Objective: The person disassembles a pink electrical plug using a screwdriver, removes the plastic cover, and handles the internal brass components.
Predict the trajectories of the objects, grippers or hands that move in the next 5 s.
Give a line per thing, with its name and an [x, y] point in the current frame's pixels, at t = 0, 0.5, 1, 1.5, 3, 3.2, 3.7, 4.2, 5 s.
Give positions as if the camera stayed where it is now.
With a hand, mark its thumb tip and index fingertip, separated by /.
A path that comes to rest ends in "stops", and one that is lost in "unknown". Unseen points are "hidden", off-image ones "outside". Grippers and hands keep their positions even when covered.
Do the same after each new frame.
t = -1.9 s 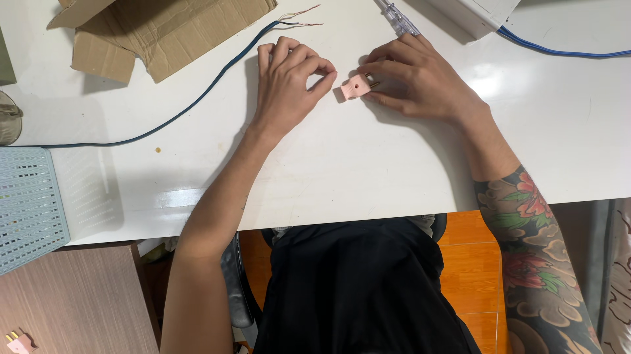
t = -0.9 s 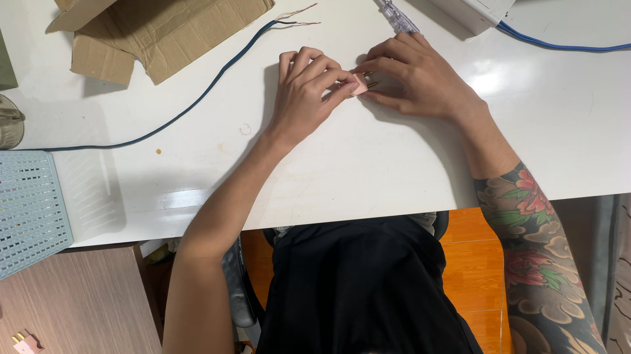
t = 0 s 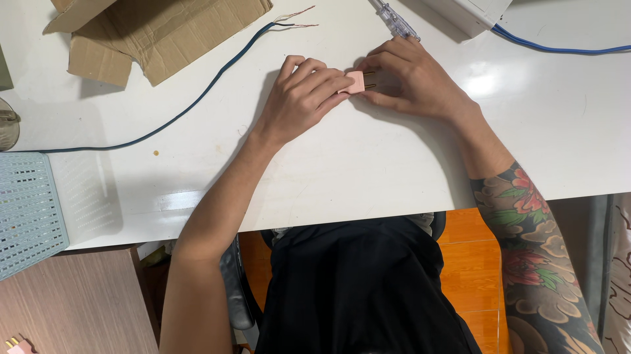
pink two-pin plug: [354, 82] [353, 82] [354, 78] [351, 73] [331, 51] [297, 26] [286, 23] [317, 45] [334, 54]
small metal screw: hidden hidden hidden hidden hidden [318, 78] [326, 72] [335, 64] hidden
left hand: [350, 85]/[346, 83] [351, 86]/[350, 80] [339, 80]/[344, 80] [353, 95]/[347, 66] [323, 54]/[331, 48] [295, 41]/[288, 28] [287, 34]/[284, 23] [305, 46]/[320, 47] [325, 62]/[340, 56]
right hand: [362, 95]/[361, 69] [360, 96]/[361, 69] [361, 92]/[359, 67] [358, 88]/[360, 60] [342, 55]/[349, 25] [342, 56]/[336, 66] [327, 74]/[327, 74] [345, 61]/[346, 62] [346, 59]/[348, 57]

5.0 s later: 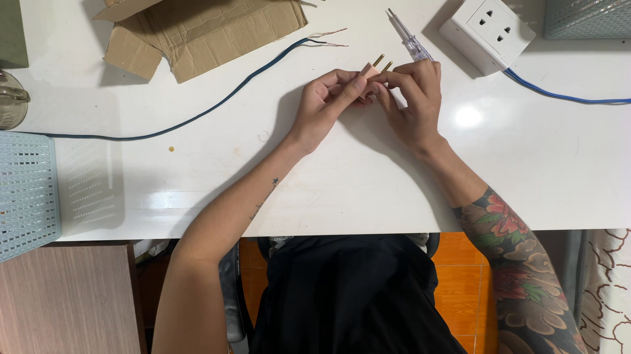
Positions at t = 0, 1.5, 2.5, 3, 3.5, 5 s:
pink two-pin plug: [369, 76] [370, 74] [331, 45] [337, 48] [339, 48] [361, 87]
clear-handled screwdriver: [412, 44] [412, 44] [380, 78] [374, 74] [373, 75] [389, 89]
left hand: [362, 81]/[373, 77] [366, 80]/[368, 77] [323, 49]/[329, 52] [330, 52]/[334, 51] [331, 55]/[333, 51] [354, 95]/[355, 95]
right hand: [376, 81]/[378, 79] [374, 77]/[391, 66] [386, 88]/[386, 76] [391, 85]/[384, 77] [393, 84]/[382, 80] [389, 86]/[381, 90]

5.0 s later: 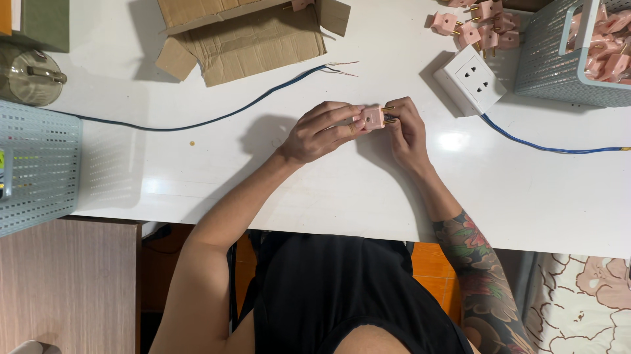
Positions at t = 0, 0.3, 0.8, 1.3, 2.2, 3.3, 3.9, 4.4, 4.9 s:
pink two-pin plug: [372, 118] [371, 119] [373, 121] [371, 118] [368, 112] [372, 109] [349, 76] [367, 100] [377, 112]
clear-handled screwdriver: [390, 118] [391, 118] [393, 120] [390, 118] [387, 117] [387, 123] [413, 85] [420, 92] [420, 92]
left hand: [365, 123]/[366, 124] [364, 123]/[364, 124] [362, 125]/[365, 126] [363, 124]/[366, 124] [362, 120]/[364, 117] [364, 117]/[367, 114] [342, 80]/[348, 66] [371, 115]/[367, 83] [379, 130]/[379, 95]
right hand: [391, 116]/[383, 117] [386, 121]/[392, 115] [390, 119]/[385, 119] [388, 120]/[377, 117] [385, 119]/[378, 114] [380, 127]/[376, 126] [421, 92]/[419, 82] [387, 115]/[395, 90] [384, 114]/[381, 96]

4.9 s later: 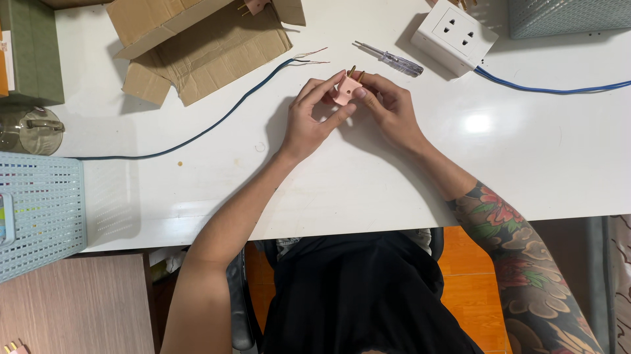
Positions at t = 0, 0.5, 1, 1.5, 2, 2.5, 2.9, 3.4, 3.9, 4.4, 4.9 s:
pink two-pin plug: [346, 90] [333, 92] [342, 87] [350, 89] [350, 86] [346, 84] [331, 84] [322, 79] [330, 82] [336, 95] [347, 87]
left hand: [353, 109]/[343, 72] [344, 99]/[327, 80] [335, 93]/[333, 58] [339, 95]/[342, 92] [339, 98]/[339, 72] [342, 100]/[338, 77] [340, 97]/[335, 70] [333, 92]/[321, 58] [320, 80]/[325, 58] [325, 84]/[323, 83] [346, 103]/[341, 71]
right hand: [353, 91]/[347, 73] [348, 100]/[351, 75] [348, 100]/[352, 73] [360, 86]/[353, 98] [361, 86]/[358, 74] [359, 89]/[363, 65] [358, 91]/[354, 70] [360, 89]/[354, 71] [356, 93]/[349, 78] [345, 111]/[349, 68] [352, 97]/[354, 72]

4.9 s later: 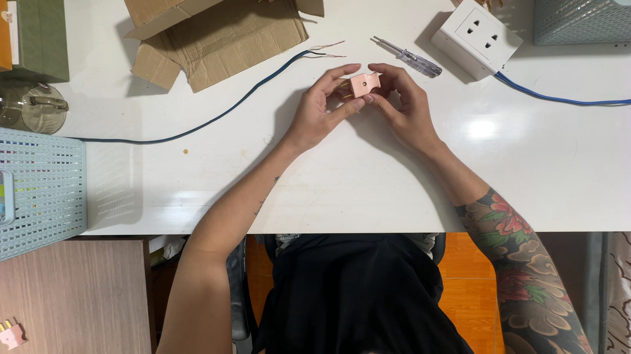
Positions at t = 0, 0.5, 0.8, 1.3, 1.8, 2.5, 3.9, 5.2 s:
pink two-pin plug: [364, 85] [361, 85] [362, 85] [362, 87] [362, 87] [362, 87] [273, 1] outside
left hand: [362, 101]/[359, 68] [359, 100]/[353, 75] [360, 99]/[355, 71] [358, 98]/[352, 61] [358, 99]/[353, 70] [362, 99]/[358, 69] [269, 14]/[262, 4] [368, 108]/[389, 72]
right hand: [367, 95]/[372, 70] [366, 97]/[371, 80] [366, 98]/[372, 82] [365, 102]/[376, 86] [364, 101]/[375, 85] [369, 94]/[373, 69] [376, 89]/[375, 66] [354, 120]/[356, 96]

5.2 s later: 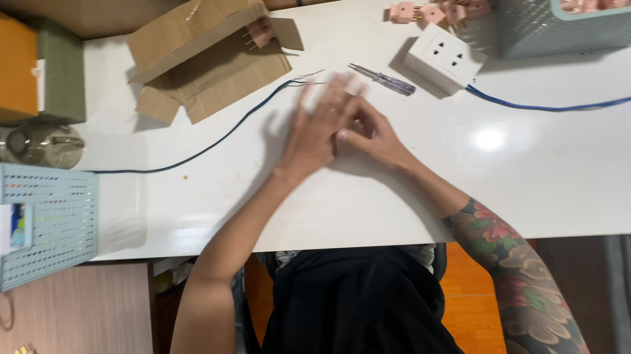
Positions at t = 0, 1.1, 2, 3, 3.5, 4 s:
left hand: [349, 125]/[363, 92] [371, 119]/[392, 91] outside [348, 105]/[349, 79] [327, 93]/[339, 97] [321, 93]/[335, 91]
right hand: [334, 137]/[335, 116] [356, 104]/[346, 108] [365, 98]/[341, 107] [352, 106]/[341, 113] [350, 99]/[345, 98] [399, 24]/outside

